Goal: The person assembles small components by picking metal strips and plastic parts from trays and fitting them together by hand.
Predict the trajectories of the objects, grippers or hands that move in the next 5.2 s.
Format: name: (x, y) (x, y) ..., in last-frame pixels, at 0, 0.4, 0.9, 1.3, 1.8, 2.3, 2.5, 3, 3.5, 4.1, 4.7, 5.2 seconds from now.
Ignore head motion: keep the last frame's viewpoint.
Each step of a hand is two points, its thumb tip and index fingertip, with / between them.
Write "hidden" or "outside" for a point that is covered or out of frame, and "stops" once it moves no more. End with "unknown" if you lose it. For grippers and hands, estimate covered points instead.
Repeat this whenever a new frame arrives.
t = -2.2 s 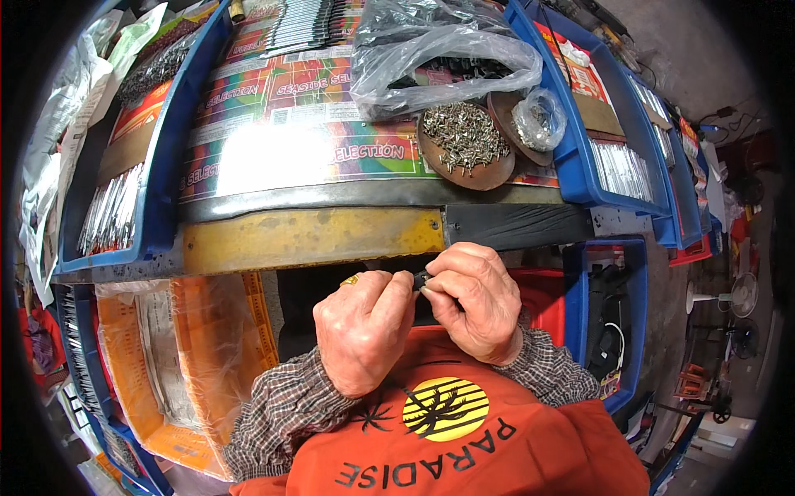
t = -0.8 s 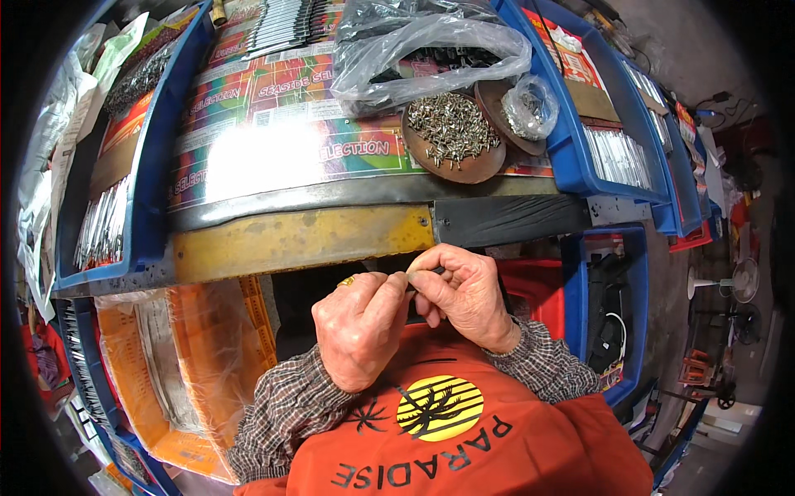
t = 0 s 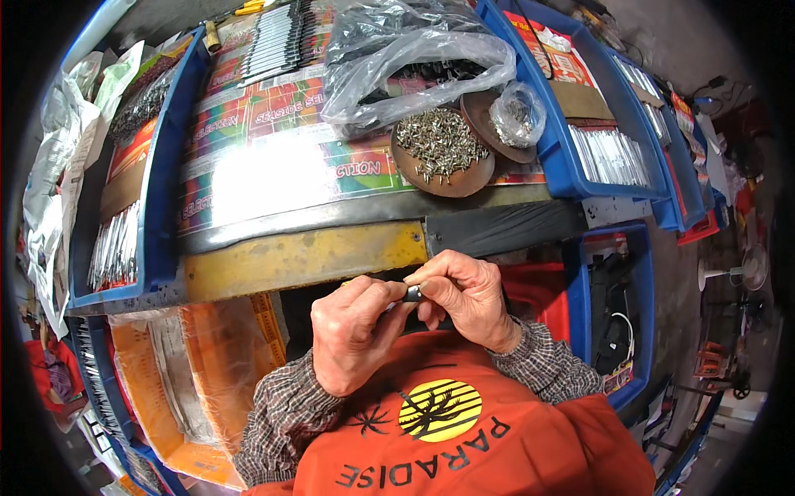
metal compass assembly with black head: (407, 295) (406, 292) (383, 256) (270, 118) (277, 84) (274, 80) stops
left hand: (398, 304)/(399, 291) (399, 298)/(402, 285) (365, 269)/(364, 255) (268, 134)/(264, 120) (270, 93)/(273, 83) (269, 85)/(276, 79) (284, 114)/(289, 105) (137, 204)/(136, 195) (145, 223)/(141, 204) (125, 222)/(120, 224) (97, 227)/(94, 205) (186, 230)/(186, 202)
right hand: (419, 281)/(412, 283) (410, 281)/(408, 279) (421, 269)/(423, 238) (421, 254)/(423, 239) (420, 268)/(421, 253) (417, 265)/(418, 253) (427, 258)/(425, 250) (431, 247)/(430, 241) (431, 254)/(429, 248) (610, 163)/(611, 159) (596, 142)/(595, 126) (596, 138)/(599, 124)

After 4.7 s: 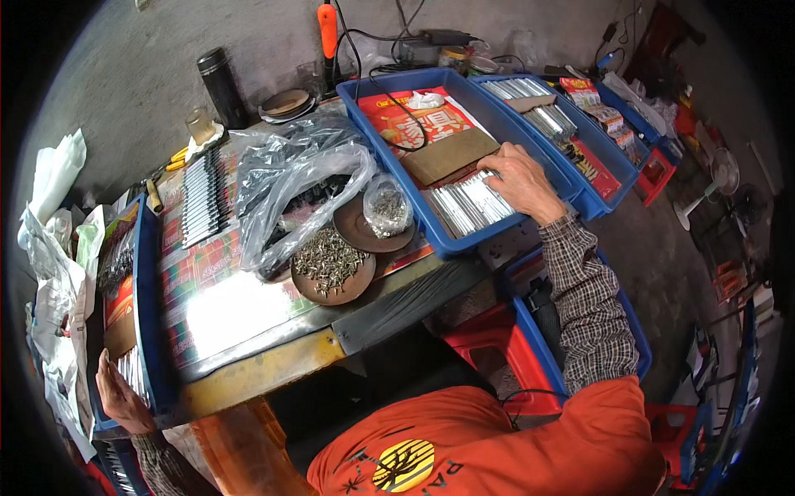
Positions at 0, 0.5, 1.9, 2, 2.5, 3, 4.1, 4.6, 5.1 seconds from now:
silver metal strip: hidden hidden (329, 394) (329, 393) (336, 388) (341, 385) (342, 383) (343, 381) (351, 400)
silver metal strip: hidden hidden (373, 371) (369, 373) (363, 378) (349, 383) (350, 381) (349, 379) (354, 400)
left hand: (110, 366)/(102, 349) (177, 366)/(172, 346) (327, 384)/(324, 372) (328, 385)/(326, 373) (336, 386)/(336, 375) (345, 385)/(342, 383) (340, 381)/(346, 378) (343, 382)/(344, 379) (355, 403)/(361, 399)
right hand: (489, 180)/(483, 165) (486, 178)/(485, 162) (365, 379)/(369, 381) (363, 381)/(367, 382) (356, 396)/(363, 391) (347, 399)/(331, 364) (349, 397)/(326, 363) (348, 395)/(326, 362) (354, 392)/(348, 386)

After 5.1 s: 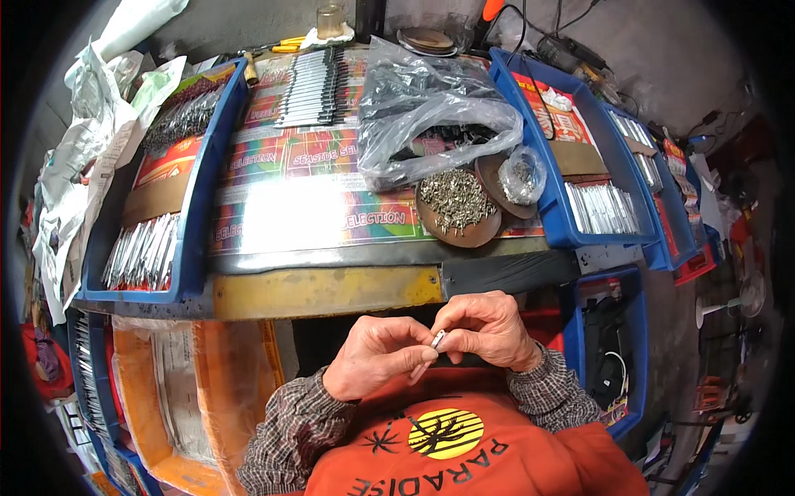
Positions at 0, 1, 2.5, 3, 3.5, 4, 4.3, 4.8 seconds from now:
silver metal strip: (430, 348) (412, 297) (416, 325) (424, 337) (421, 351) (419, 362) hidden hidden
silver metal strip: (434, 350) (413, 302) (418, 330) (426, 340) (422, 354) (420, 365) hidden hidden
black plastic compass head: hidden hidden (440, 310) (437, 325) (433, 346) (435, 356) (431, 360) (434, 364)
left hand: (433, 352)/(437, 351) (403, 311)/(402, 300) (408, 339)/(409, 324) (414, 344)/(419, 331) (417, 359)/(422, 345) (419, 368)/(422, 354) (419, 370)/(420, 356) (421, 373)/(422, 361)
right hand: (439, 340)/(435, 333) (428, 155)/(432, 151) (448, 308)/(437, 298) (444, 319)/(434, 311) (439, 339)/(428, 335) (434, 365)/(429, 348) (433, 364)/(431, 347) (436, 368)/(431, 355)

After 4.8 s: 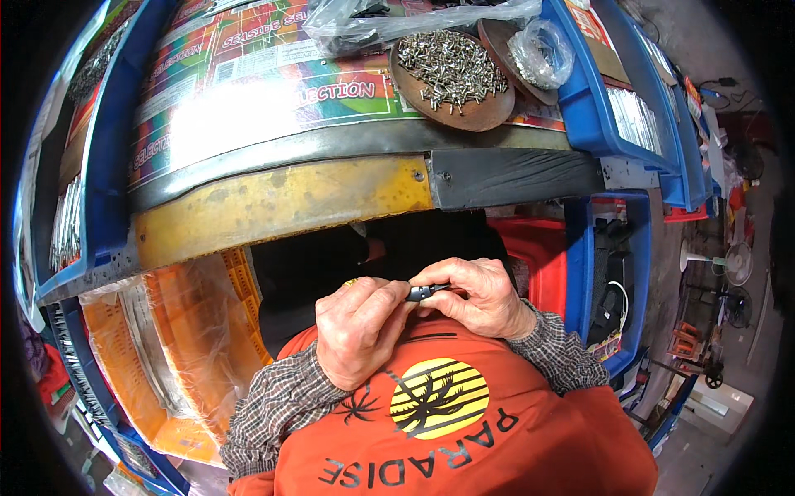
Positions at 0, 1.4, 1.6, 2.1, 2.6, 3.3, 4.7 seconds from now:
black plastic compass head: (420, 293) (429, 276) (420, 258) (393, 243) (404, 243) (411, 263) (397, 240)
tiny metal screw: hidden hidden hidden (451, 117) (471, 138) hidden hidden
left hand: (404, 304)/(405, 290) (406, 288)/(407, 272) (398, 274)/(398, 257) (374, 261)/(370, 244) (384, 259)/(379, 247) (397, 276)/(395, 260) (374, 258)/(376, 240)
right hand: (423, 298)/(416, 281) (437, 277)/(435, 246) (471, 195)/(478, 168) (461, 146)/(464, 116) (482, 142)/(484, 133) (421, 258)/(427, 244) (450, 144)/(458, 111)

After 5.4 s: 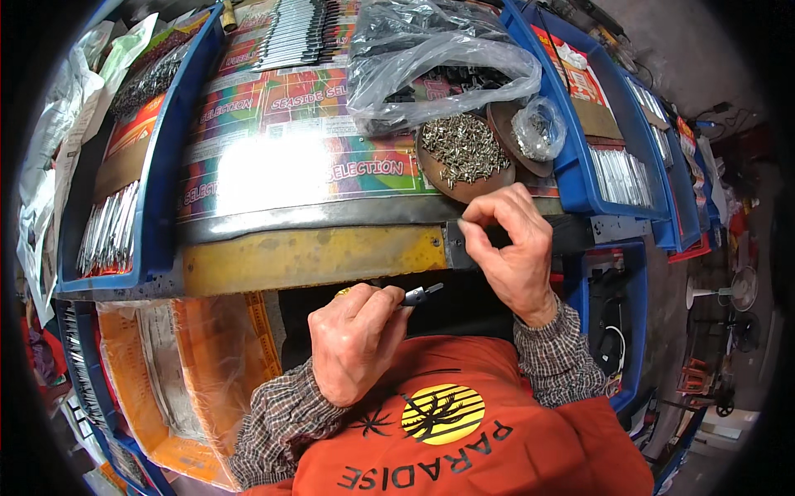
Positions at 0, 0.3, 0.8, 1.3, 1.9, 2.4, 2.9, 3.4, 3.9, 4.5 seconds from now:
black plastic compass head: (416, 295) (421, 301) (424, 306) (423, 287) (293, 86) (305, 76) (303, 75) (313, 66) stops
tiny metal fastener: (460, 219) (432, 295) hidden hidden hidden hidden hidden hidden hidden hidden
left hand: (399, 309)/(397, 297) (404, 315)/(400, 305) (409, 316)/(409, 305) (396, 296)/(400, 285) (278, 105)/(280, 91) (287, 89)/(292, 75) (284, 77)/(295, 71) (220, 142)/(223, 136) (146, 202)/(146, 195) (125, 211)/(121, 198)
right hand: (470, 224)/(474, 216) (441, 294)/(448, 286) (435, 306)/(442, 297) (437, 297)/(437, 284) (450, 247)/(454, 235) (449, 254)/(450, 241) (445, 250)/(447, 238) (458, 245)/(457, 234) (458, 239)/(458, 230) (538, 225)/(546, 220)

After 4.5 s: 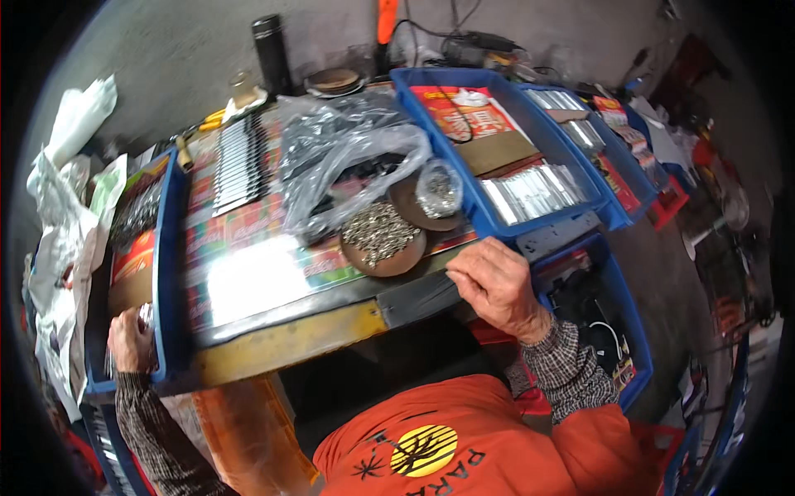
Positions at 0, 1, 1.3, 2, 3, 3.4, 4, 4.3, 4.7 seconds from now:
silver metal strip: hidden hidden hidden (484, 237) (379, 362) stops
left hand: (140, 326)/(135, 315) (122, 315)/(118, 300) (164, 329)/(162, 308) (265, 343)/(264, 315) (357, 363)/(360, 353) (366, 359)/(367, 354) (368, 361)/(373, 358) stops
right hand: (457, 271)/(458, 265) (535, 179)/(532, 169) (536, 176)/(534, 162) (488, 240)/(491, 234) (380, 369)/(356, 338) stops

